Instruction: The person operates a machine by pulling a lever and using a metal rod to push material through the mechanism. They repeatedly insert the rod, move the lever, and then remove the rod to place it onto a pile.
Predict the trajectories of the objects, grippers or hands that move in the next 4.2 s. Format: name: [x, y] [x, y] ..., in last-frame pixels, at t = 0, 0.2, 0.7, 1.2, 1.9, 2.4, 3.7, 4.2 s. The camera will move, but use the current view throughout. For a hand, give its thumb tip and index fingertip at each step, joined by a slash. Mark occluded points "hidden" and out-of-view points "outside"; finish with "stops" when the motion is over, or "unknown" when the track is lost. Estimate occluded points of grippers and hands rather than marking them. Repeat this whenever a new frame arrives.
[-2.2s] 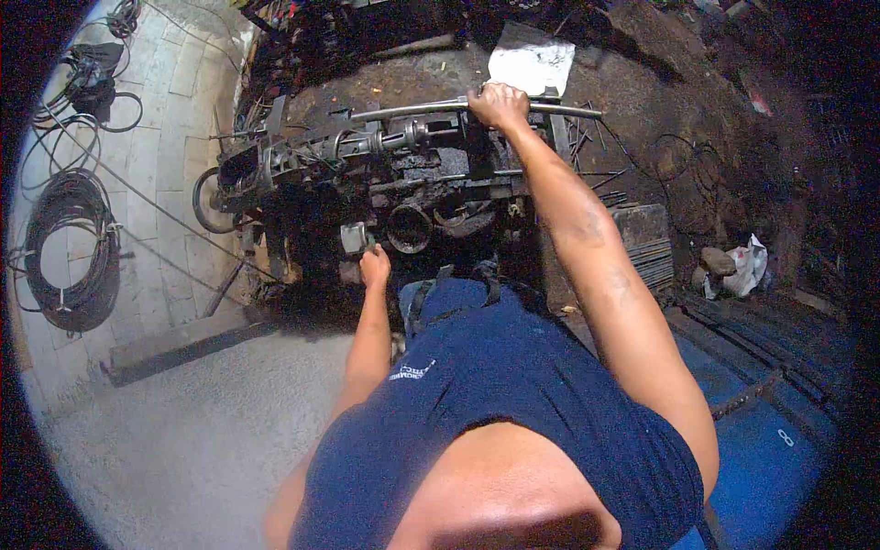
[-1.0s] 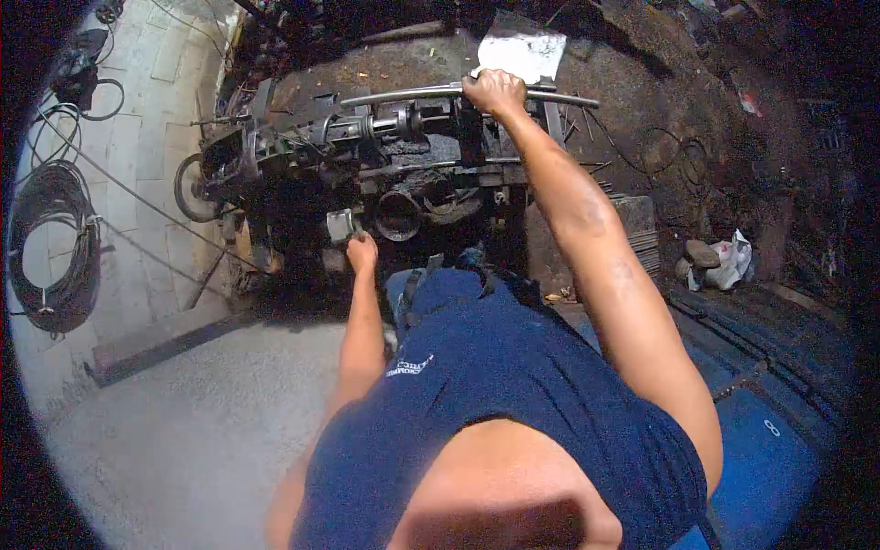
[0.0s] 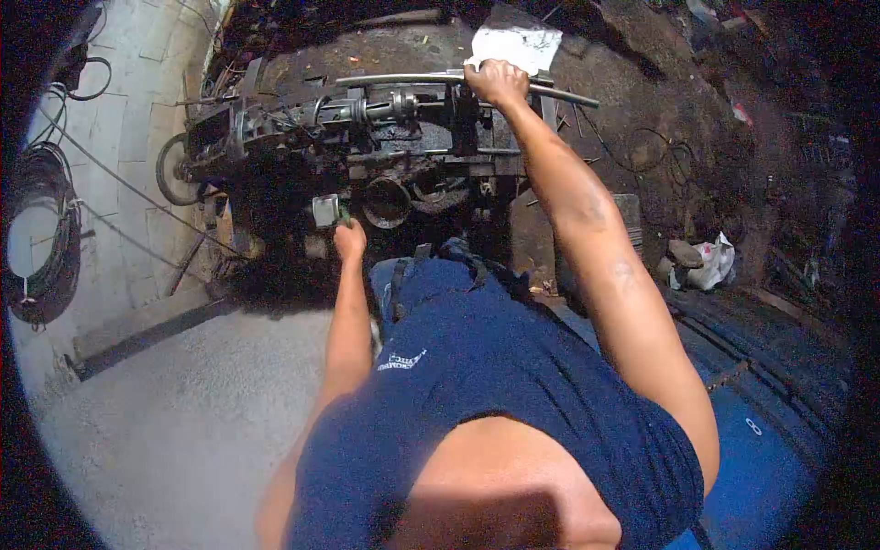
thin dark metal rod: hidden hidden hidden hidden hidden hidden [476, 211] [229, 162]
left hand: [353, 220]/[350, 226] [354, 219]/[350, 225] [355, 218]/[349, 225] [356, 220]/[350, 228] [360, 233]/[356, 238] [381, 236]/[368, 242] [316, 222]/[312, 217] [153, 165]/[146, 167]
right hand: [466, 68]/[489, 74] [468, 68]/[490, 74] [468, 65]/[486, 71] [463, 67]/[486, 72] [465, 64]/[486, 70] [508, 187]/[518, 184] [499, 248]/[502, 251] [235, 177]/[249, 190]

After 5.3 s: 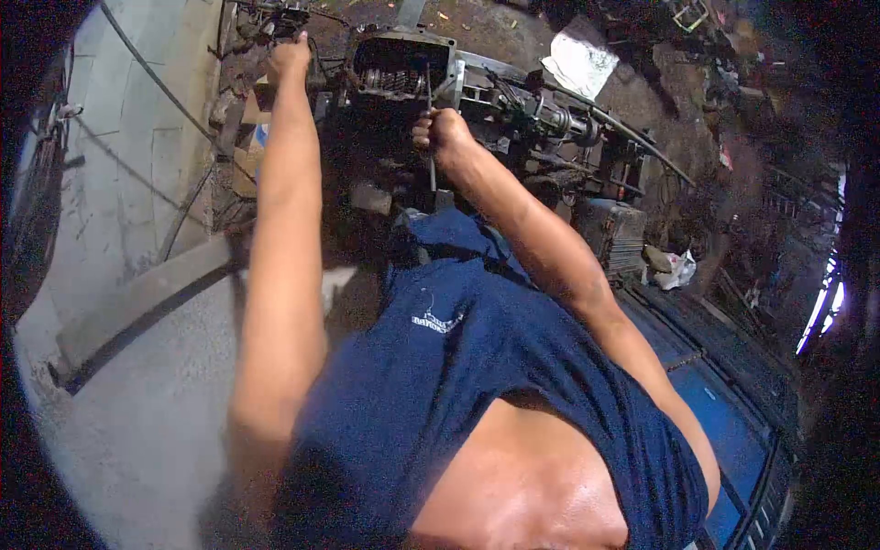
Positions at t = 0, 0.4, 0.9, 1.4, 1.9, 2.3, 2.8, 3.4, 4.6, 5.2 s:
green switch lever: [498, 211] [498, 211] [498, 211] [498, 211] [498, 211] [498, 211] [498, 211] [498, 209] [530, 204] [526, 205]
spoked metal wheel: [296, 62] [301, 69] [300, 73] [298, 75] [299, 79] [296, 80] [305, 85] stops
thin dark metal rod: [430, 126] [498, 83] [483, 75] [491, 79] [480, 77] [490, 82] [590, 228] [627, 180] hidden hidden
left hand: [303, 33]/[286, 52] [299, 50]/[287, 72] [294, 62]/[291, 83] [292, 78]/[285, 84] [292, 74]/[289, 90] [287, 99]/[284, 106] [394, 169]/[379, 169] [505, 218]/[502, 223] [531, 199]/[534, 203] [526, 198]/[530, 203]
right hand: [428, 110]/[426, 113] [516, 99]/[522, 94] [503, 77]/[506, 70] [510, 89]/[516, 89] [504, 78]/[505, 72] [498, 93]/[510, 89] [596, 251]/[596, 251] [620, 193]/[623, 193] [664, 146]/[664, 144] [669, 147]/[667, 145]

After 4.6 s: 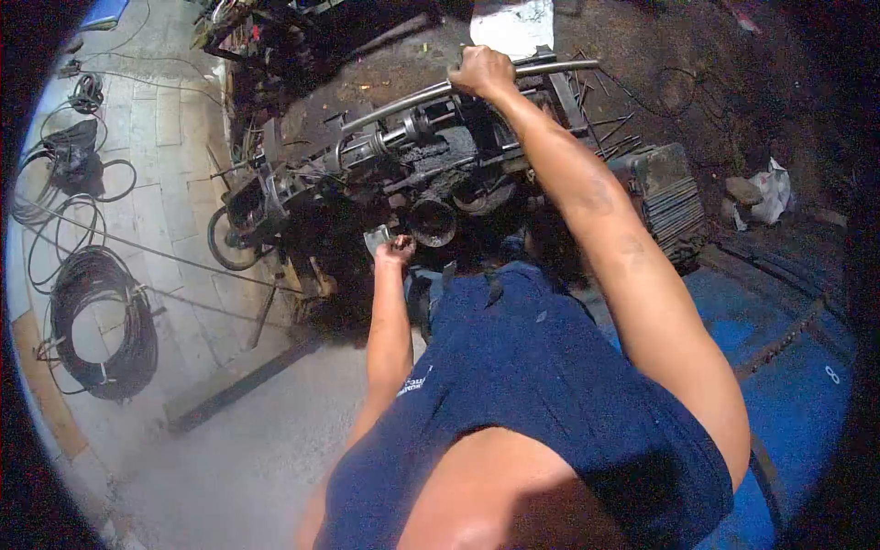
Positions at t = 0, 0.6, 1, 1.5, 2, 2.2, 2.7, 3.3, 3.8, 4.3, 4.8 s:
right hand: [453, 70]/[472, 63] [461, 64]/[479, 59] [463, 65]/[480, 59] [479, 67]/[495, 61] [477, 69]/[495, 62] [483, 69]/[501, 61] [486, 70]/[502, 61] [490, 65]/[509, 59] stops

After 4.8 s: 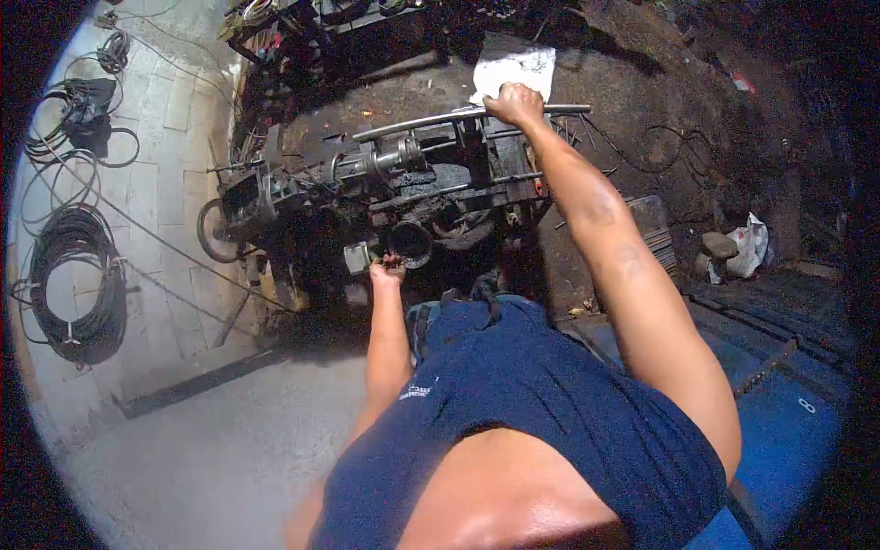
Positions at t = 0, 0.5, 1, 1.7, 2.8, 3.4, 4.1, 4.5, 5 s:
right hand: [487, 99]/[506, 98] [492, 100]/[508, 99] [493, 98]/[510, 97] [497, 98]/[513, 97] [492, 95]/[517, 96] [492, 96]/[517, 98] [499, 96]/[523, 99] [502, 97]/[524, 100] [507, 96]/[527, 102]

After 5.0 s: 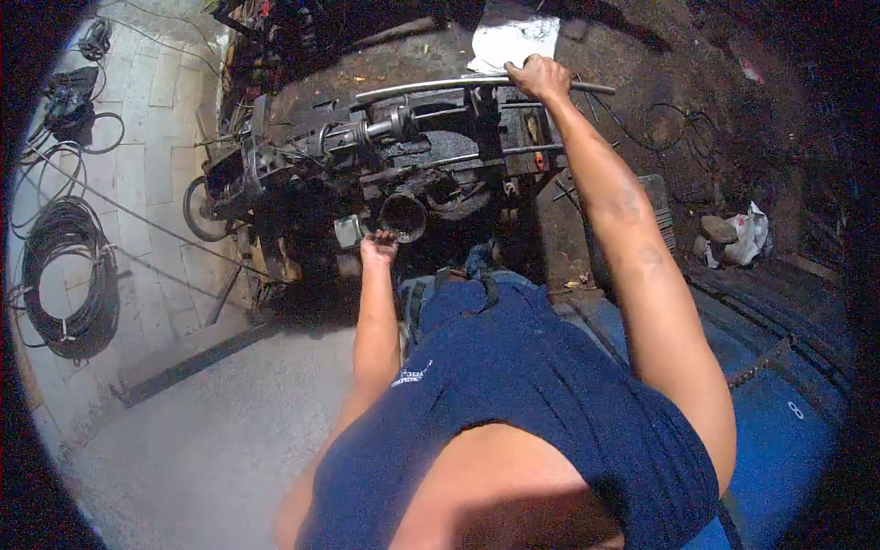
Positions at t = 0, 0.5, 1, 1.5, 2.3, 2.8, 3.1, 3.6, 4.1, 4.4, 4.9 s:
long steel handle bar: [484, 81] [492, 80] [494, 82] [522, 76] [513, 82] [518, 86] [521, 83] [540, 88] stops
short shiny steel rod: hidden hidden hidden hidden hidden hidden hidden [505, 104] [505, 104] [505, 104] [533, 103]
left hand: [367, 234]/[376, 234] [387, 253]/[394, 258] [380, 230]/[368, 235] [430, 93]/[414, 56] [423, 90]/[412, 81] [466, 148]/[447, 150] [476, 237]/[484, 228] [478, 311]/[491, 306] [443, 264]/[455, 265] [425, 267]/[438, 270] [414, 290]/[422, 299]
right hand: [510, 66]/[532, 73] [523, 66]/[550, 74] [521, 73]/[539, 76] [614, 60]/[621, 58] [636, 75]/[632, 88] [585, 16]/[580, 20] [415, 58]/[424, 76] [680, 84]/[680, 90] [635, 115]/[629, 110] [566, 110]/[558, 116] [548, 100]/[542, 105]

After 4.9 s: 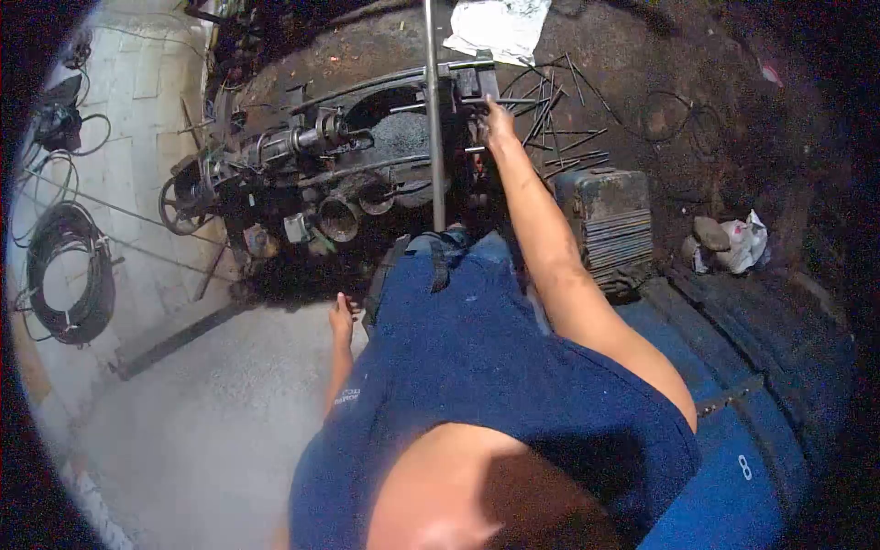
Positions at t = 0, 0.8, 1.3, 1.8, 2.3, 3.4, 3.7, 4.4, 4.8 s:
short shiny steel rod: [461, 103] [508, 101] [483, 103] [463, 100] [473, 102] [423, 107] [423, 106] [433, 106] [422, 106]
left hand: [340, 292]/[352, 298] [378, 222]/[376, 233] [390, 148]/[384, 146] [404, 129]/[398, 127] [373, 181]/[372, 182] [340, 233]/[339, 231] [340, 236]/[338, 235] [350, 245]/[348, 245] [347, 244]/[344, 243]
right hand: [486, 96]/[479, 102] [515, 108]/[519, 106] [501, 103]/[498, 105] [470, 108]/[461, 87] [496, 111]/[490, 94] [467, 109]/[469, 97] [469, 111]/[467, 98] [497, 101]/[498, 81] [474, 111]/[468, 94]

